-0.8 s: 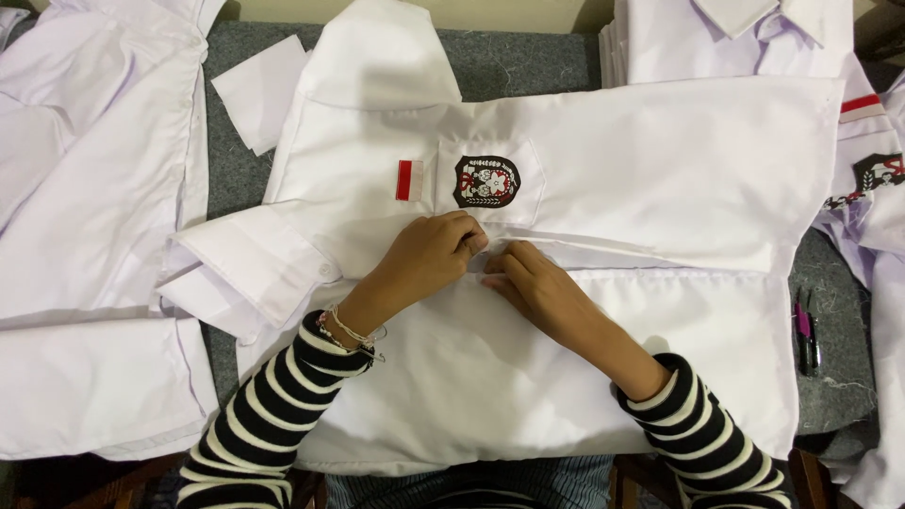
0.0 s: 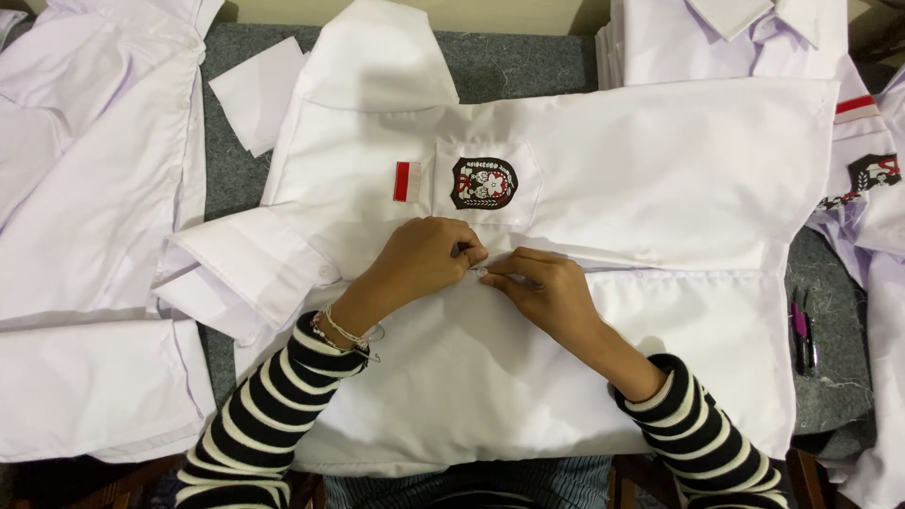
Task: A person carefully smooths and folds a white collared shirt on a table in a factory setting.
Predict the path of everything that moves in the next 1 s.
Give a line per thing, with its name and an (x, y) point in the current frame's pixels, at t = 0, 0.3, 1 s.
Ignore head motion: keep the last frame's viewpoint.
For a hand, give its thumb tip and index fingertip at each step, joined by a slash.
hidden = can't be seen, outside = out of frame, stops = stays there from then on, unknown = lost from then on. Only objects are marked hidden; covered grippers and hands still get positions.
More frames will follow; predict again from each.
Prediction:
left hand: (477, 254)/(475, 263) (480, 255)/(475, 263) (472, 278)/(476, 273)

